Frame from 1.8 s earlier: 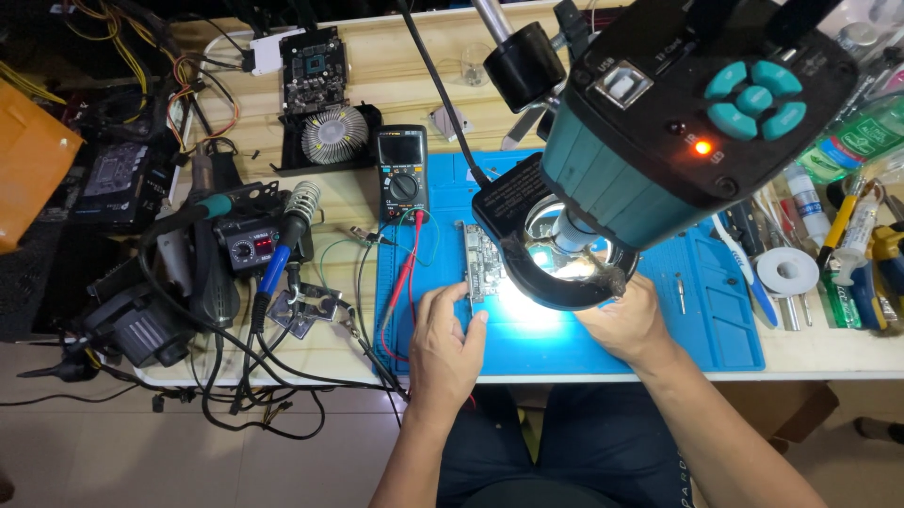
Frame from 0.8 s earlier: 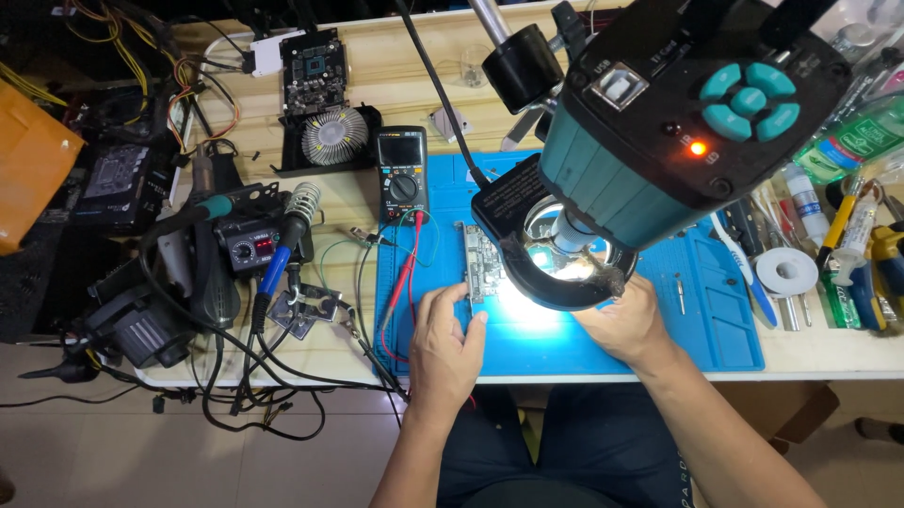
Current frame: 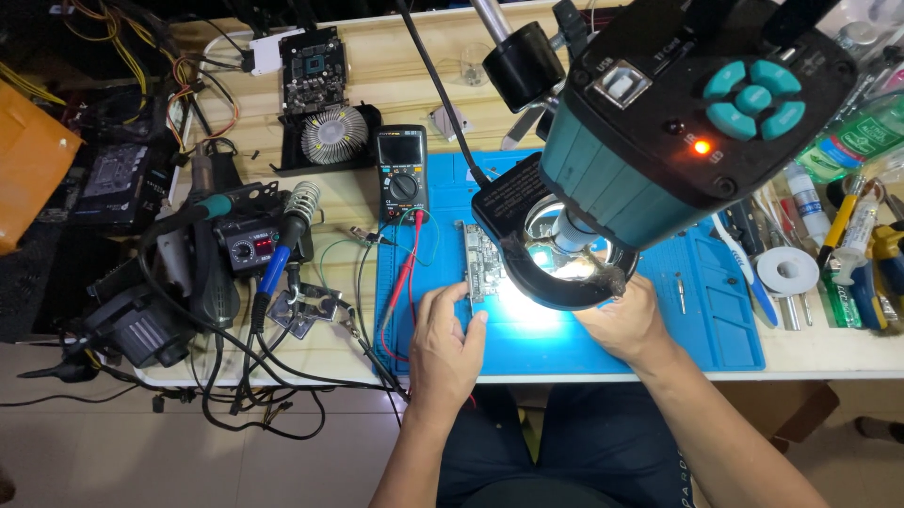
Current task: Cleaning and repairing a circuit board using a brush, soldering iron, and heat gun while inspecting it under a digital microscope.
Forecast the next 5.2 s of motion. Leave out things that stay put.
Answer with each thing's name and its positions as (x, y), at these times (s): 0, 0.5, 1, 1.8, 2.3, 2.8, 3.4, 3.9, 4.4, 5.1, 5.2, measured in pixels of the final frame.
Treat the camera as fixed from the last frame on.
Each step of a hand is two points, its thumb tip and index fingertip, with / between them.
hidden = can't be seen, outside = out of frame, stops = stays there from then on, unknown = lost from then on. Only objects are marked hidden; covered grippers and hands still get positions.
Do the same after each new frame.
black tweezers: hidden hidden hidden (635, 397) (642, 463) (637, 462) (617, 457) (689, 377) (694, 273) (698, 282) (698, 282)
flat metal strip: hidden hidden hidden (746, 216) (746, 216) (746, 216) (746, 216) (746, 216) (746, 216) (774, 183) (798, 176)
left hand: (481, 317)/(467, 286) (481, 317)/(466, 287) (485, 319)/(464, 286) (539, 379)/(538, 357) (580, 461)/(575, 468) (577, 455)/(577, 458) (579, 463)/(565, 466) (568, 465)/(568, 480) (552, 471)/(565, 458) (546, 460)/(560, 453) (547, 455)/(561, 447)
right hand: (561, 280)/(578, 287) (561, 281)/(578, 292) (567, 287)/(579, 296) (608, 401)/(608, 389) (610, 469)/(605, 456) (615, 464)/(605, 453) (597, 458)/(581, 447) (682, 397)/(682, 407) (714, 280)/(721, 274) (795, 208)/(786, 211) (811, 212)/(805, 218)

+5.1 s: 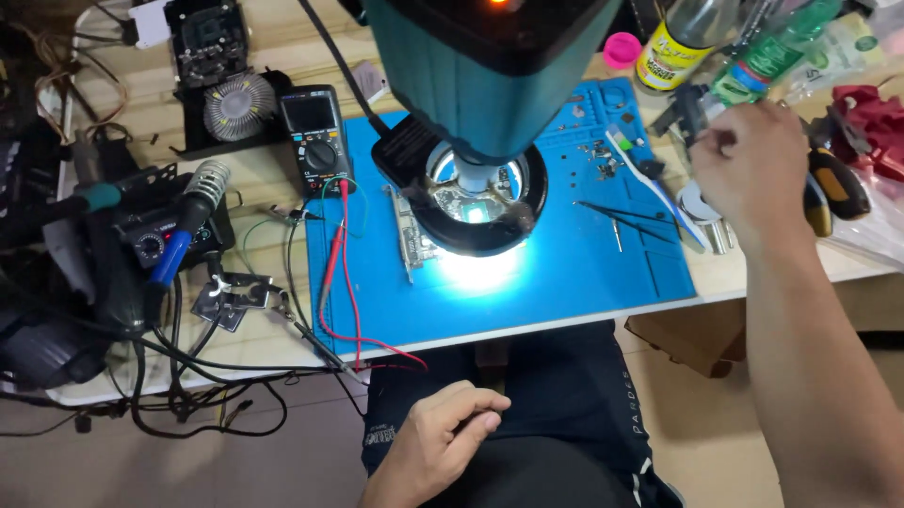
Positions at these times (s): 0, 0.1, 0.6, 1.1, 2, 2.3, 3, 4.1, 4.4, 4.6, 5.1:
flat metal strip: (692, 116) (712, 105) (524, 378) (501, 359) (511, 314) hidden hidden (481, 216) (480, 212) stops
left hand: (495, 414)/(508, 405) (494, 409)/(507, 399) (531, 389)/(527, 361) (502, 361)/(482, 349) (485, 328)/(505, 302) (465, 241)/(459, 246) (459, 201)/(458, 208) (443, 187)/(448, 195) (424, 194)/(429, 203) (411, 221)/(415, 228) (406, 370)/(412, 365)
right hand: (713, 138)/(705, 143) (725, 140)/(721, 147) (537, 377)/(537, 377) (520, 376)/(511, 376) (524, 314)/(518, 308) (527, 223)/(534, 234) (508, 201)/(502, 202) (510, 206)/(515, 204) (509, 204)/(516, 198) (540, 196)/(542, 218) (643, 165)/(647, 146)

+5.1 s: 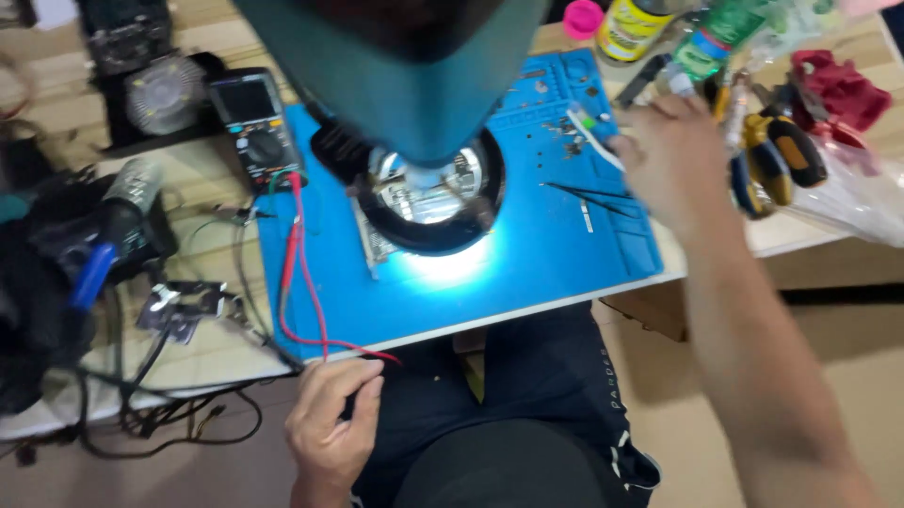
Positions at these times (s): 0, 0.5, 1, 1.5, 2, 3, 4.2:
small dark square plate: (621, 135) (627, 123) (456, 265) hidden hidden hidden hidden
left hand: (373, 374)/(380, 368) (408, 369)/(412, 362) (451, 276)/(441, 258) (413, 251)/(406, 242) (391, 220)/(400, 220) (387, 221)/(396, 220) outside
right hand: (610, 141)/(613, 120) (629, 132)/(634, 119) (460, 266)/(471, 260) (470, 256)/(471, 255) (475, 259)/(473, 261) (474, 262)/(472, 265) (483, 271)/(478, 275)

